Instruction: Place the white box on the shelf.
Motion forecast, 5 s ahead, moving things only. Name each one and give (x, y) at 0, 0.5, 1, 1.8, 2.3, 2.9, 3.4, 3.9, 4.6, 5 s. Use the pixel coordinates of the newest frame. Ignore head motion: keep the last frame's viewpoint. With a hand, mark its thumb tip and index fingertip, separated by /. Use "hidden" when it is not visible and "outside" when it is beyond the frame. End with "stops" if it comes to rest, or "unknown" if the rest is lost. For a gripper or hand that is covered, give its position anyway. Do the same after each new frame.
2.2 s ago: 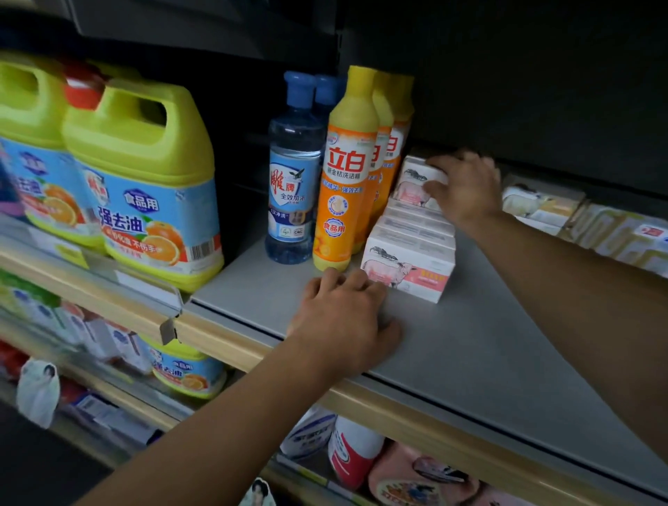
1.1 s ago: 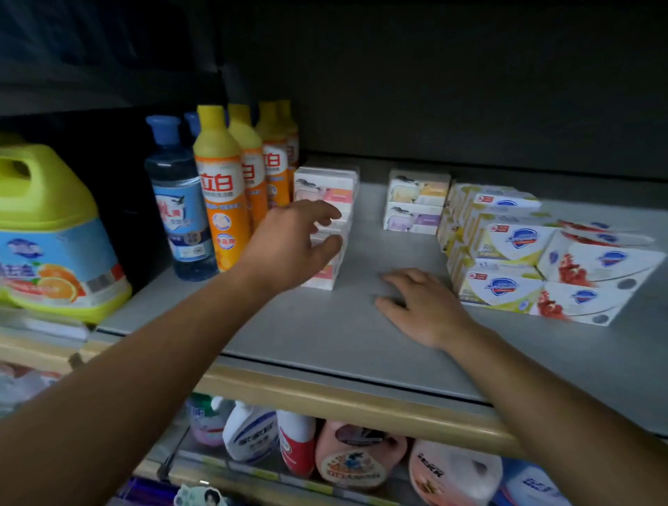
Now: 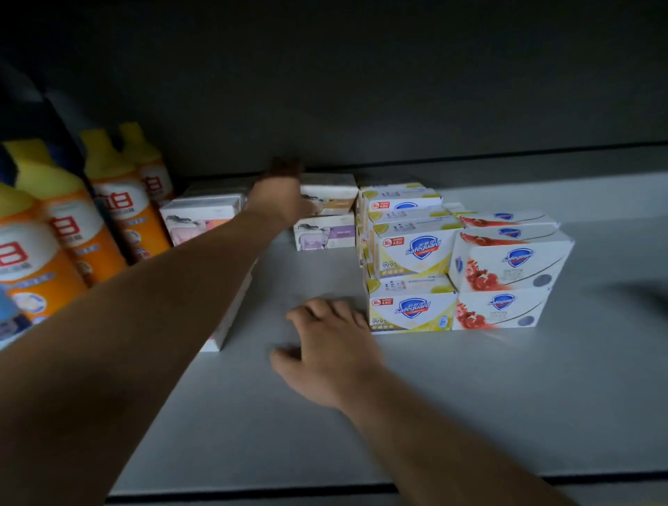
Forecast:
white and orange cow soap box: (326, 194) (246, 278) (181, 367) (204, 350) (203, 363) (167, 382) (211, 379) (212, 378) (175, 219) (190, 236)
left hand: (314, 207)/(297, 160) (231, 277)/(197, 235) (147, 351)/(165, 344) (109, 343)/(162, 387) (156, 378)/(155, 338) (130, 377)/(138, 367) (166, 369)/(156, 355) (139, 411)/(137, 386) (141, 402)/(144, 371) (140, 403)/(144, 371)
right hand: (278, 348)/(292, 319) (277, 351)/(287, 315) (222, 406)/(192, 328) (241, 330)/(243, 351) (238, 347)/(240, 309) (229, 404)/(205, 350) (245, 369)/(245, 332) (212, 390)/(214, 342) (174, 222)/(175, 185) (191, 232)/(192, 205)

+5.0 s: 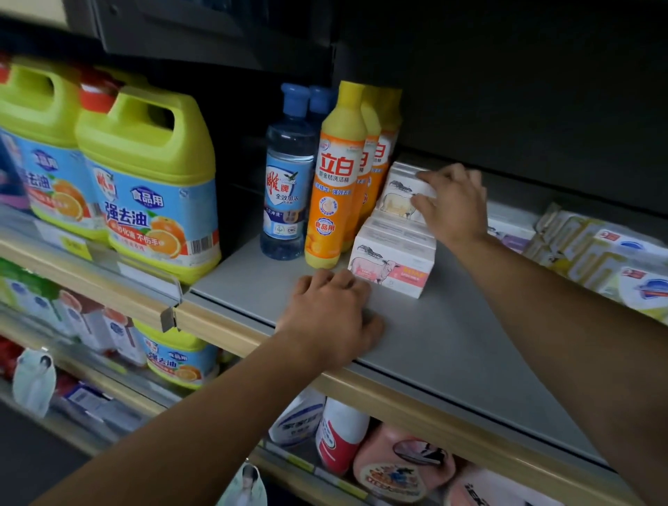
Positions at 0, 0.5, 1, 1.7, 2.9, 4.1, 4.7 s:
white and purple cow soap box: (507, 236) (507, 236) (507, 236) (521, 239) (470, 295) (437, 309) (433, 294)
left hand: (381, 312)/(366, 290) (380, 311)/(366, 289) (383, 299)/(388, 273) (511, 245)/(497, 215) (454, 269)/(441, 252) (414, 266)/(413, 285) (412, 291)/(408, 253)
right hand: (416, 196)/(421, 173) (413, 195)/(418, 172) (474, 303)/(479, 283) (478, 322)/(479, 301) (470, 340)/(508, 260) (450, 344)/(466, 298) (458, 323)/(474, 279)

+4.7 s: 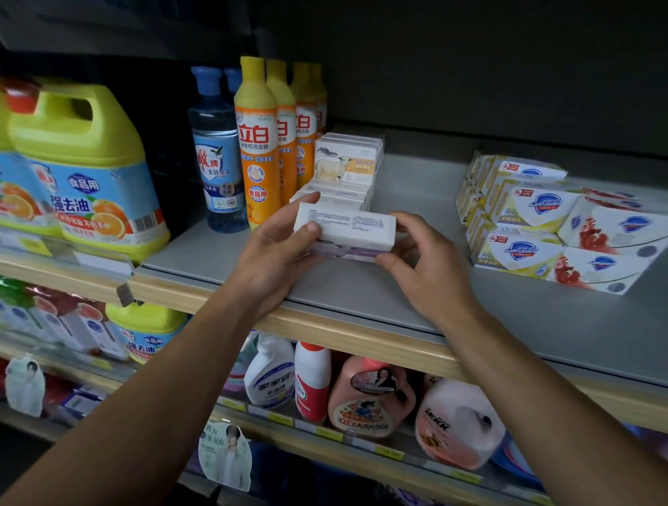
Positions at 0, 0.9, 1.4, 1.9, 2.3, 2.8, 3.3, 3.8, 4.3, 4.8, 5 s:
white and purple cow soap box: (345, 231) (363, 260) (350, 152) (334, 169) (333, 166) hidden hidden hidden hidden hidden hidden
white and pink cow soap box: (318, 200) (318, 200) (318, 200) (318, 200) (310, 218) (319, 170) (325, 175) stops
left hand: (318, 226)/(321, 200) (310, 254)/(303, 248) (309, 263)/(301, 246) (309, 261)/(302, 243) (309, 262)/(302, 246) (308, 262)/(301, 245) (308, 261)/(299, 249) (309, 262)/(297, 252) (436, 257)/(433, 237) (520, 209)/(494, 191) (516, 203)/(496, 195)
right hand: (376, 256)/(382, 215) (362, 262)/(365, 231) (348, 155)/(350, 120) (333, 162)/(338, 138) (331, 234)/(330, 201) (340, 170)/(332, 144) (340, 187)/(338, 147) (363, 208)/(371, 170) (522, 316)/(534, 296) (529, 315)/(536, 293) (529, 315)/(537, 295)

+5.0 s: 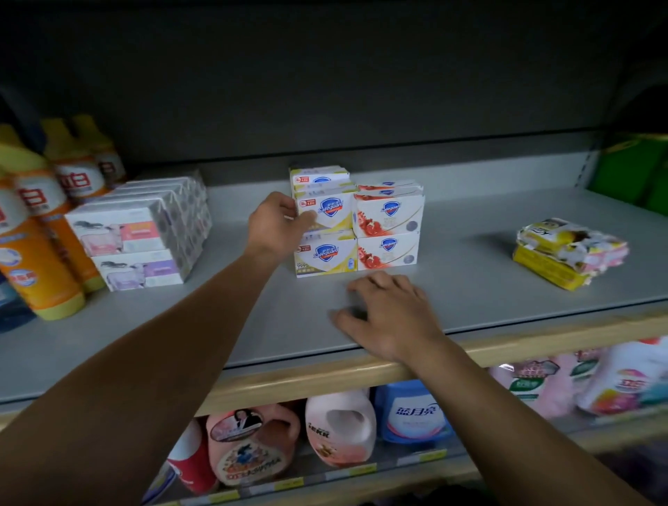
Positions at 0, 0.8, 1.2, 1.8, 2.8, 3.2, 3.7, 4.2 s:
white and yellow Safeguard soap box: (325, 209) (192, 290) (208, 289) (175, 294) (194, 306) (209, 301) (219, 226) (228, 211)
left hand: (312, 210)/(295, 207) (163, 273)/(180, 287) (161, 273)/(176, 321) (152, 284)/(170, 278) (166, 289)/(183, 286) (146, 315)/(145, 293) (142, 310)/(146, 307) (153, 309)/(157, 296)
right hand: (333, 311)/(348, 287) (233, 305)/(216, 255) (248, 262)/(252, 290) (211, 310)/(201, 268) (222, 301)/(218, 268) (218, 300)/(218, 258) (221, 229)/(219, 204) (233, 211)/(237, 194)

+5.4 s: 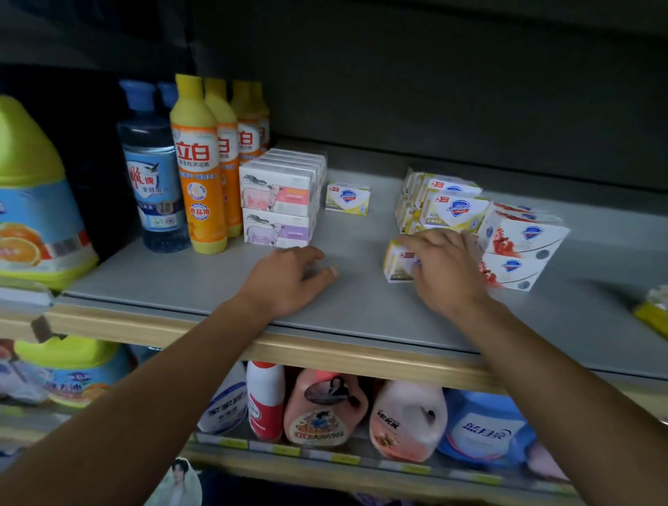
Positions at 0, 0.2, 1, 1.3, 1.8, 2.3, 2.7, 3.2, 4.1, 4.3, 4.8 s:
white and yellow Safeguard soap box: (417, 262) (379, 268) (322, 239) (332, 251) (325, 242) (330, 238) (333, 242) (339, 262) (344, 202) (343, 202) (348, 204)
left hand: (334, 270)/(322, 256) (337, 277)/(325, 256) (280, 212)/(296, 245) (292, 219)/(292, 271) (288, 218)/(298, 236) (306, 242)/(303, 219) (309, 245)/(308, 225) (315, 257)/(314, 242) (291, 269)/(276, 267) (291, 269)/(277, 267) (291, 270)/(282, 257)
right hand: (417, 266)/(400, 236) (377, 270)/(364, 238) (338, 262)/(338, 241) (364, 236)/(353, 269) (349, 251)/(349, 221) (355, 252)/(356, 224) (350, 261)/(355, 233) (350, 262)/(359, 230) (347, 201)/(353, 187) (348, 200)/(353, 185) (342, 225)/(352, 204)

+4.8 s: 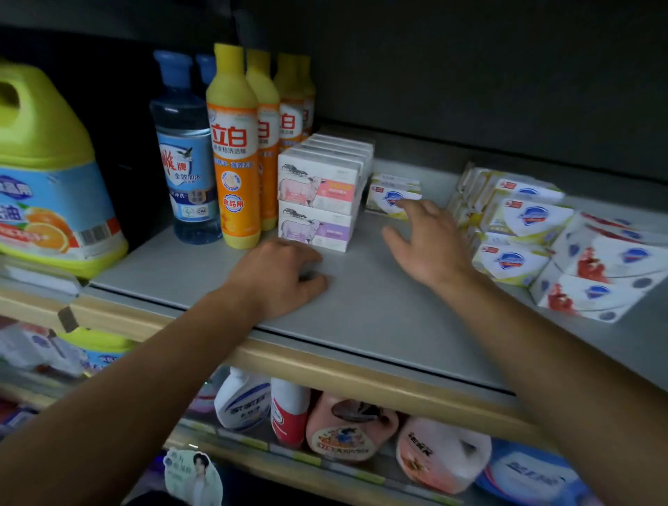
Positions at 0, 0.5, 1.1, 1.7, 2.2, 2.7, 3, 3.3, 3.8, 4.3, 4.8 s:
white and yellow Safeguard soap box: (509, 263) (509, 263) (507, 262) (447, 283) (424, 256) (433, 265) (421, 271) (423, 268) (416, 267) (420, 281) (408, 229)
left hand: (328, 275)/(318, 258) (401, 273)/(403, 252) (490, 252)/(468, 241) (427, 265)/(407, 265) (380, 231)/(384, 262) (396, 239)/(389, 274) (387, 250)/(395, 251) (384, 257)/(399, 248) (382, 257)/(388, 244) (381, 267)/(379, 243) (334, 268)/(309, 274)
right hand: (388, 227)/(401, 202) (496, 326)/(506, 308) (500, 325)/(503, 309) (491, 325)/(510, 279) (437, 262)/(430, 261) (465, 257)/(449, 260) (446, 276)/(450, 247) (442, 275)/(453, 252) (440, 288)/(448, 248) (437, 281)/(448, 245) (408, 229)/(413, 204)

